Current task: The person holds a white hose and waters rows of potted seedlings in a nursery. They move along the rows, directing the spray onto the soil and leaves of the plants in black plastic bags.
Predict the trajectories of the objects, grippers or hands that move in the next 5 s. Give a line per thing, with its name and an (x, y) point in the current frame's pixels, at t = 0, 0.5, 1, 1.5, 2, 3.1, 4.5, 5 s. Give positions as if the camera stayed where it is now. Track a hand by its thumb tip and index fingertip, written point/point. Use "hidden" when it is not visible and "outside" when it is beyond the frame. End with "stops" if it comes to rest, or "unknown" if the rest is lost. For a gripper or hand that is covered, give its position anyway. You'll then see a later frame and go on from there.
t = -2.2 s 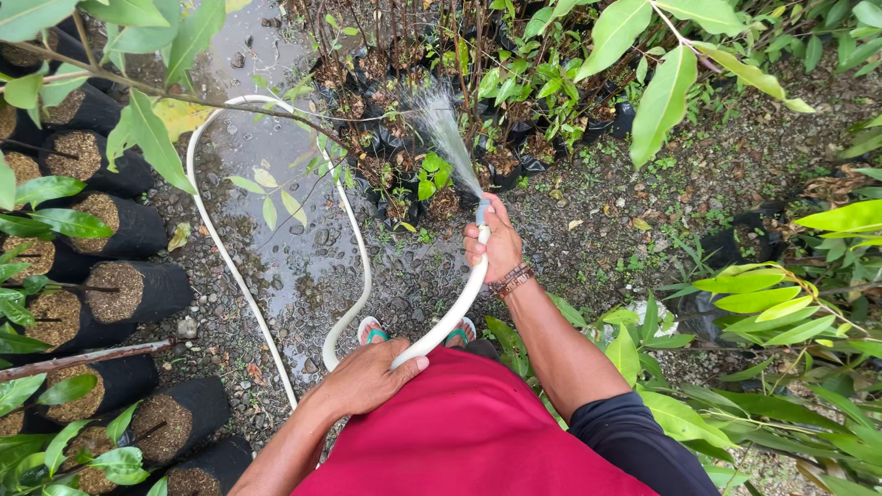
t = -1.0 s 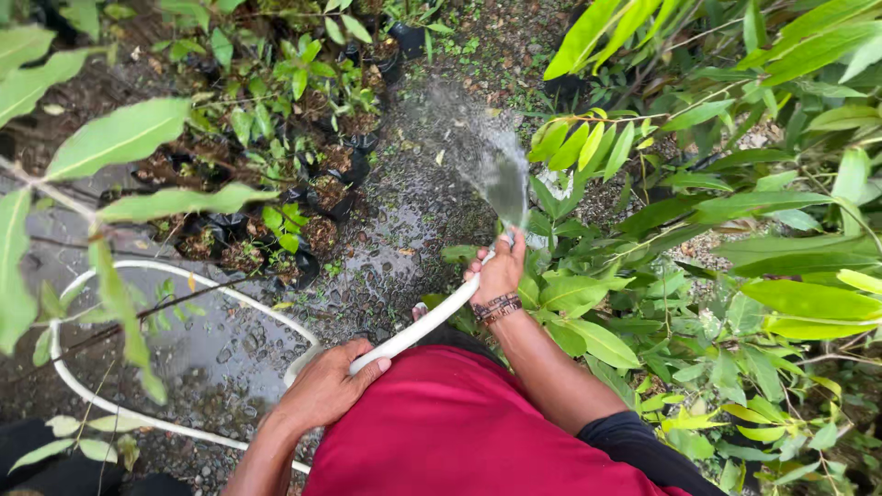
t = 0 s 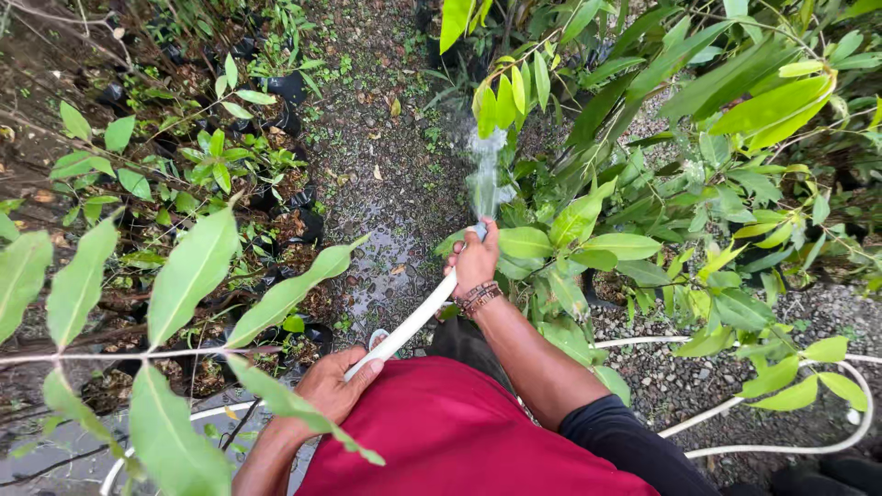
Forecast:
white garden hose: (418, 318) (406, 337) (412, 356) (458, 405) (496, 433) (550, 428) (553, 431) (559, 429)
left hand: (379, 366)/(373, 376) (349, 390)/(350, 388) (358, 407)/(361, 398) (436, 443)/(416, 438) (494, 481)/(468, 472) (538, 478)/(519, 469) (545, 487)/(524, 478) (541, 482)/(517, 477)
right hand: (469, 232)/(479, 218) (458, 265)/(468, 255) (474, 278)/(482, 266) (515, 343)/(524, 335) (544, 360)/(551, 351) (604, 346)/(611, 333) (602, 346)/(609, 333) (625, 346)/(638, 335)

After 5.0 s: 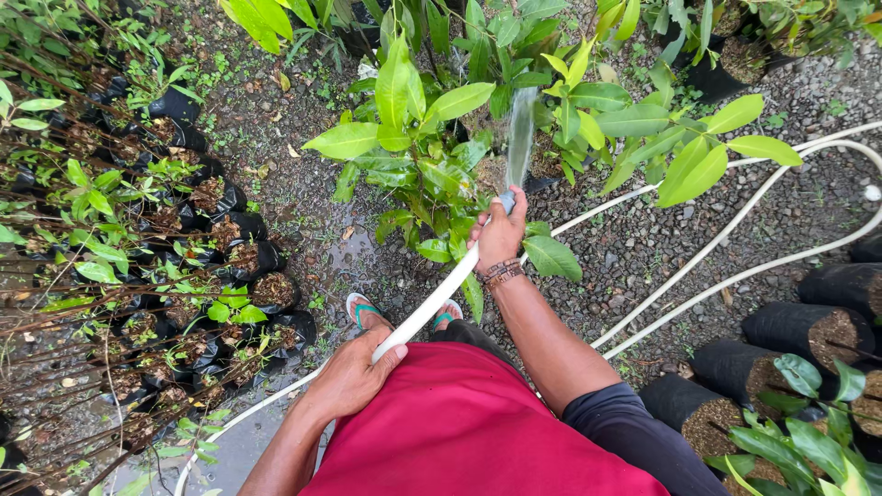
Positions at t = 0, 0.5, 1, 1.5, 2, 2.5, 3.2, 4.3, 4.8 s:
white garden hose: (436, 300) (438, 301) (438, 300) (438, 305) (434, 308) (447, 309) (459, 303) (438, 296) (422, 290)
left hand: (403, 348)/(389, 354) (404, 348)/(395, 351) (403, 348)/(393, 352) (405, 350)/(395, 354) (402, 349)/(390, 357) (412, 346)/(398, 353) (421, 343)/(409, 347) (398, 340)/(390, 348) (388, 339)/(380, 349)
right hand: (495, 202)/(507, 187) (497, 203)/(509, 189) (496, 203)/(506, 189) (496, 207)/(506, 194) (496, 203)/(507, 191) (521, 219)/(534, 209) (524, 221)/(534, 212) (484, 199)/(490, 183) (460, 176)/(464, 155)

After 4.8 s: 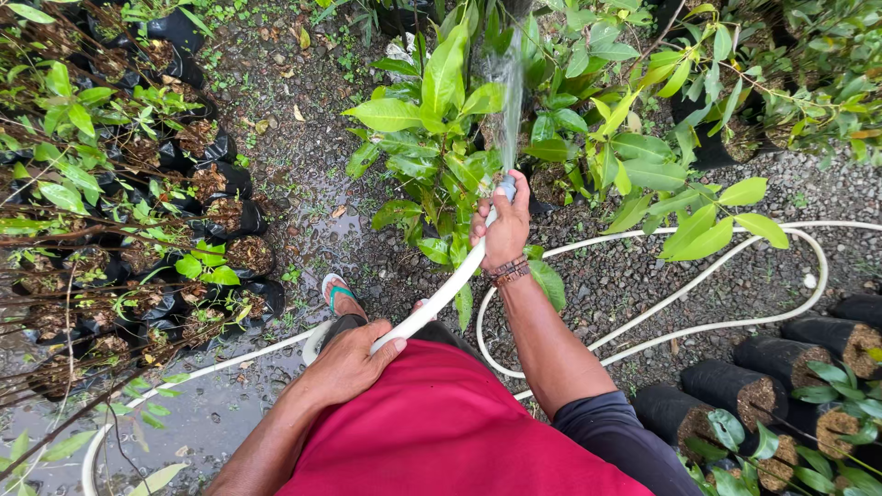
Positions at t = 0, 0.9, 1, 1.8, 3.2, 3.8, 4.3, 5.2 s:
white garden hose: (441, 298) (433, 289) (433, 288) (449, 290) (434, 321) (450, 302) (410, 228) (297, 144)
left hand: (402, 342)/(389, 349) (398, 340)/(389, 347) (398, 340)/(388, 347) (412, 340)/(401, 343) (345, 356)/(334, 365) (360, 414)/(348, 431) (370, 292)/(361, 294) (257, 224)/(262, 226)
right hand: (498, 192)/(507, 171) (483, 172)/(492, 153) (484, 172)/(493, 152) (510, 170)/(518, 150) (459, 167)/(463, 143) (486, 160)/(495, 139) (452, 92)/(462, 71) (319, 2)/outside

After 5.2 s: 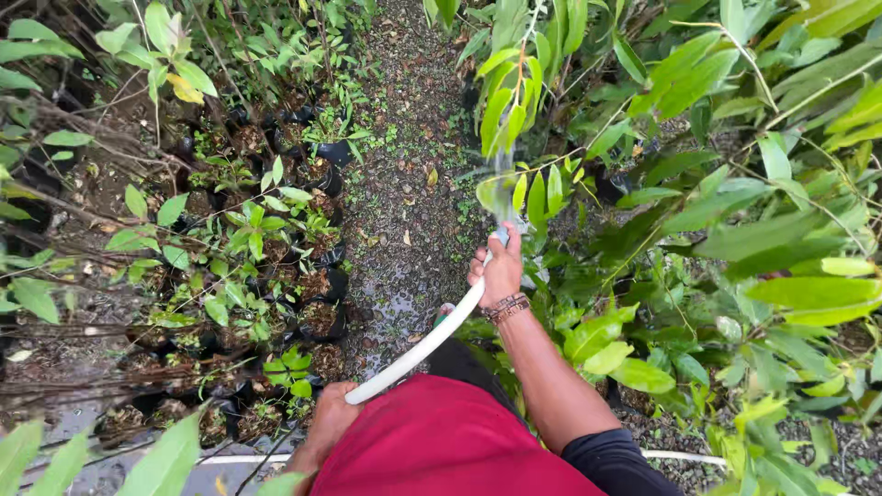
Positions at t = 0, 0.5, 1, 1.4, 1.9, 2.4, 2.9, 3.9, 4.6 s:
white garden hose: (429, 343) (424, 254) (429, 179) (409, 105) (404, 107) (390, 113) (351, 121) (313, 180) (316, 90)
left hand: (365, 396)/(368, 397) (382, 314)/(379, 316) (379, 202)/(375, 206) (353, 69)/(344, 74) (352, 117)/(345, 125) (366, 139)/(363, 151) (334, 155)/(336, 161) (345, 219)/(343, 228) (329, 136)/(329, 147)
right hand: (491, 240)/(501, 224) (488, 150)/(476, 153) (499, 104)/(490, 106) (482, 87)/(488, 85) (448, 55)/(458, 50) (369, 51)/(368, 43) (310, 48)/(317, 62) (238, 134)/(243, 134) (252, 11)/(267, 31)

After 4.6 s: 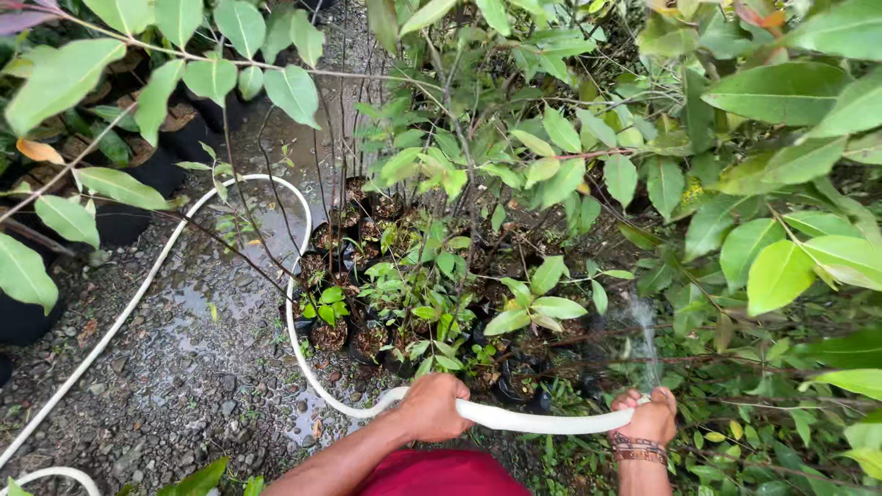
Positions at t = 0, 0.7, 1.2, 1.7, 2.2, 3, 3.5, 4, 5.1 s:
white garden hose: (549, 424) outside outside outside outside outside outside outside outside
left hand: (469, 424)/(460, 420) outside/(495, 486) outside/(487, 490) outside/(472, 484) outside/(471, 487) outside/(462, 486) outside/(463, 480) outside/(471, 479) outside/(487, 494)
right hand: (665, 381)/(641, 389) (707, 445)/(684, 452) outside/(675, 493) outside (625, 483)/(626, 475) (658, 450)/(662, 436) (661, 453)/(664, 443) (673, 461)/(677, 452) (707, 491)/(714, 480)

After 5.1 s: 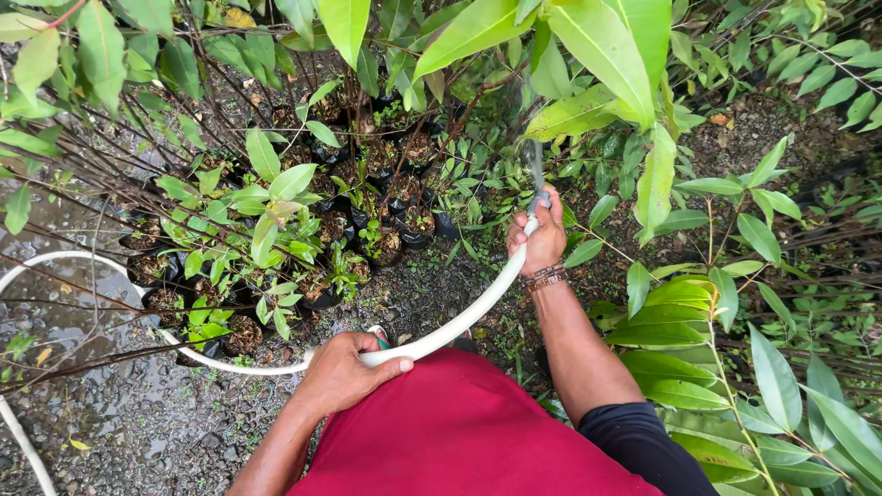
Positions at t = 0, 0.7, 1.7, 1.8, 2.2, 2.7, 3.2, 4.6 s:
white garden hose: (469, 318) (481, 315) (472, 308) (473, 307) (482, 315) (484, 314) (508, 316) (484, 306)
left hand: (408, 366)/(382, 368) (419, 368)/(393, 362) (405, 371)/(377, 374) (406, 371)/(377, 374) (418, 371)/(397, 372) (419, 369)/(393, 378) (446, 361)/(424, 364) (413, 354)/(394, 367)
right hand: (541, 204)/(541, 191) (551, 201)/(552, 189) (542, 193)/(543, 181) (542, 192)/(543, 181) (557, 197)/(559, 183) (568, 203)/(575, 188) (603, 202)/(610, 184) (572, 200)/(580, 188)

